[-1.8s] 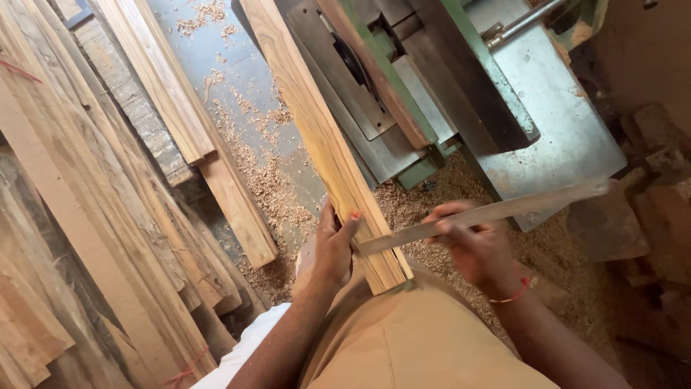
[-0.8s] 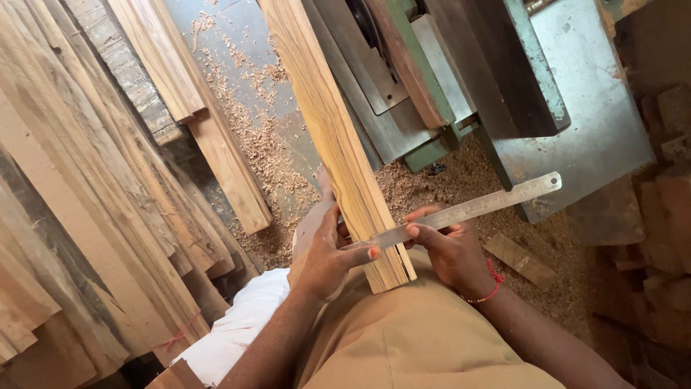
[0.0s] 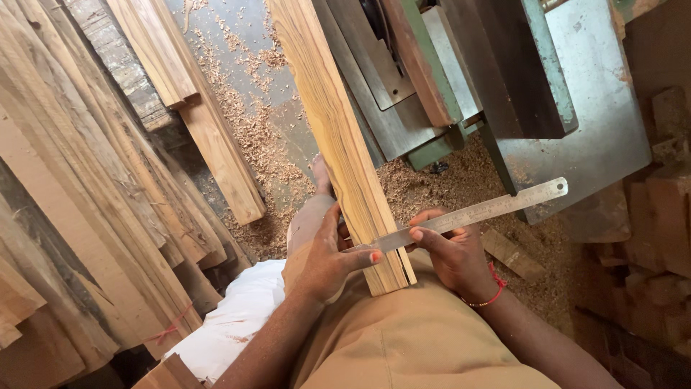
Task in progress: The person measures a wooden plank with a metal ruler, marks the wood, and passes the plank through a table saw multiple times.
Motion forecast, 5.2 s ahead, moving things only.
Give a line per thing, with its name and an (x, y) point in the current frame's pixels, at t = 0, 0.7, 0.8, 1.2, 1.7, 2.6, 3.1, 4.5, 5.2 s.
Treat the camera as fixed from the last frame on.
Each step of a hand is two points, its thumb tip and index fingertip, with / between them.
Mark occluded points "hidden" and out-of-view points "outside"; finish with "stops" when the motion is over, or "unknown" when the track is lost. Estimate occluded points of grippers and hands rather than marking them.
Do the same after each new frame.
wooden plank with split end: (327, 113) (325, 111) (326, 111) (324, 112) (325, 112) (317, 77) (339, 35) outside outside
metal ruler: (471, 214) (468, 215) (468, 216) (466, 217) (468, 219) (508, 200) (575, 205) (587, 175) (587, 175)
green saw fence with wooden face: (419, 45) (419, 45) (419, 45) (419, 45) (419, 45) (419, 45) (419, 45) outside outside
black locking knob: (438, 166) (438, 166) (438, 166) (438, 166) (438, 166) (438, 166) (438, 166) (459, 165) (455, 167)
left hand: (379, 253)/(353, 197) (376, 254)/(351, 198) (375, 255)/(350, 199) (374, 255)/(351, 201) (375, 256)/(352, 202) (356, 197)/(342, 174) (383, 165)/(369, 162) (476, 127)/(476, 126) (476, 127)/(473, 127)
right hand: (418, 232)/(414, 225) (415, 234)/(412, 225) (415, 234)/(412, 225) (413, 235)/(408, 229) (413, 236)/(409, 228) (490, 200)/(489, 194) (567, 203)/(578, 203) (436, 170)/(446, 175) (440, 170)/(449, 170)

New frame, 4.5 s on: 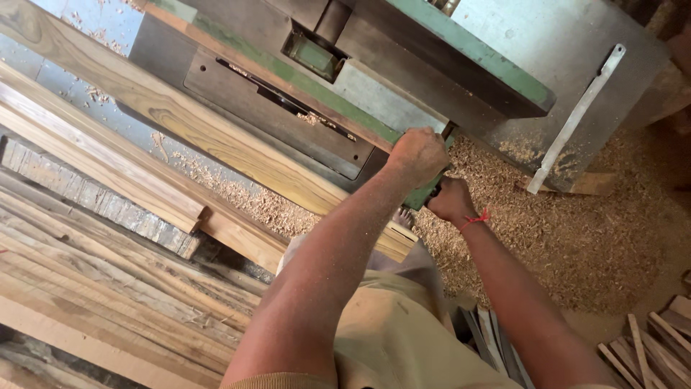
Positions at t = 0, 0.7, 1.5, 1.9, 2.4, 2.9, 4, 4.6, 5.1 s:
wooden plank with split end: (194, 128) (194, 128) (194, 128) (194, 128) (194, 128) (235, 156) (423, 159) (487, 222) (454, 204)
green saw fence with wooden face: (275, 73) (272, 76) (272, 74) (268, 72) (263, 77) (299, 104) stops
black locking knob: (436, 189) (433, 193) (432, 192) (432, 190) (430, 194) (449, 204) stops
left hand: (428, 161)/(427, 156) (427, 163)/(425, 160) (425, 163)/(422, 156) (426, 162)/(423, 155) (421, 168)/(419, 161) (338, 236)/(340, 215) (398, 229)/(385, 186) (401, 202)/(369, 203) (361, 176)/(331, 185)
right hand: (420, 196)/(432, 190) (423, 192)/(432, 187) (423, 195)/(431, 187) (424, 200)/(429, 191) (422, 209)/(418, 192) (414, 251)/(412, 235) (534, 325)/(536, 254) (576, 289)/(583, 256) (560, 280)/(568, 252)

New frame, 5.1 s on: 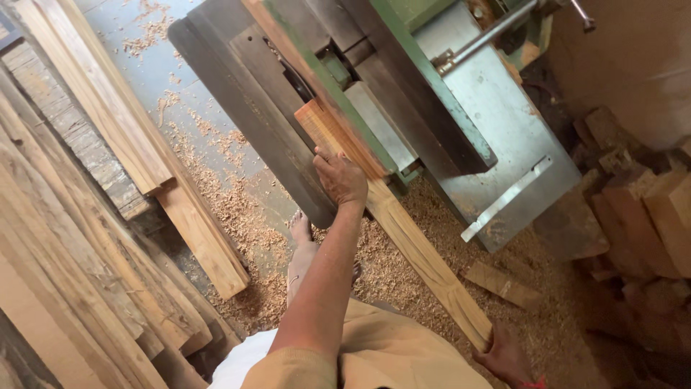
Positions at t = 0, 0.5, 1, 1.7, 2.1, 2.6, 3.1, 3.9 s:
wooden plank with split end: (405, 232) (400, 229) (404, 233) (428, 276) (338, 207) (293, 156) stops
left hand: (342, 152)/(314, 146) (341, 151)/(314, 144) (343, 156)/(315, 149) (364, 217)/(335, 196) (285, 168)/(252, 144) (409, 193)/(411, 187) stops
right hand: (473, 350)/(487, 326) (467, 350)/(483, 320) (471, 355)/(486, 322) (487, 378)/(499, 348) (416, 332)/(429, 299) (393, 240)/(402, 217) (385, 236)/(396, 233) (386, 241)/(392, 225)

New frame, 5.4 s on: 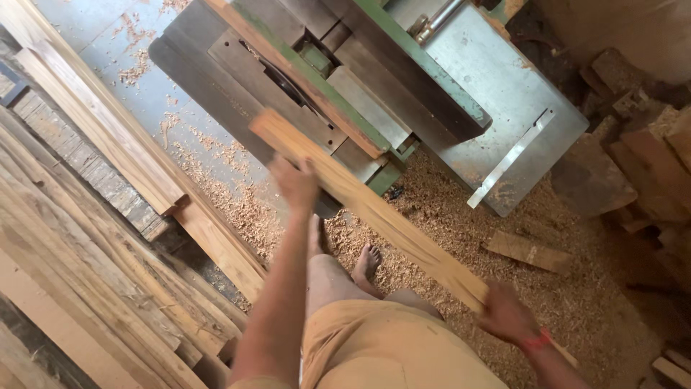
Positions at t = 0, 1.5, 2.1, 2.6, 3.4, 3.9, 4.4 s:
wooden plank with split end: (399, 230) (392, 204) (392, 204) (421, 221) (386, 223) (358, 214) (341, 237)
left hand: (307, 156)/(287, 153) (311, 130)/(288, 128) (309, 130)/(286, 127) (350, 167)/(329, 159) (378, 258)/(384, 217) (353, 248)/(356, 207) (302, 210)/(311, 202)
right hand: (485, 313)/(482, 299) (474, 299)/(483, 268) (475, 299)/(483, 273) (516, 326)/(522, 305) (504, 301)/(518, 283) (461, 301)/(469, 262) (478, 262)/(473, 245)

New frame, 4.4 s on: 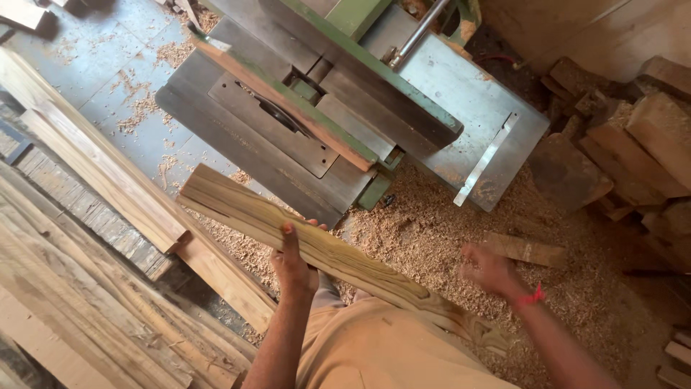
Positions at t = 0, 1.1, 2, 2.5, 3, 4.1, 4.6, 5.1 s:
wooden plank with split end: (335, 259) (411, 205) (428, 217) (412, 239) (349, 261) (291, 180) stops
metal ruler: (485, 160) (619, 131) (413, 201) (383, 227) (354, 215) (174, 122) (179, 124) (185, 125)
left hand: (289, 229)/(299, 223) (418, 211)/(426, 196) (458, 231)/(459, 214) (403, 222)/(385, 197) (266, 215)/(265, 216) (165, 144)/(176, 141) (182, 133)/(190, 138) (183, 134)/(191, 139)
right hand: (469, 269)/(463, 252) (666, 94)/(663, 105) (501, 115)/(509, 117) (426, 151)/(438, 149) (411, 170)/(416, 170) (203, 96)/(211, 89) (198, 105)/(207, 82) (204, 111)/(208, 103)

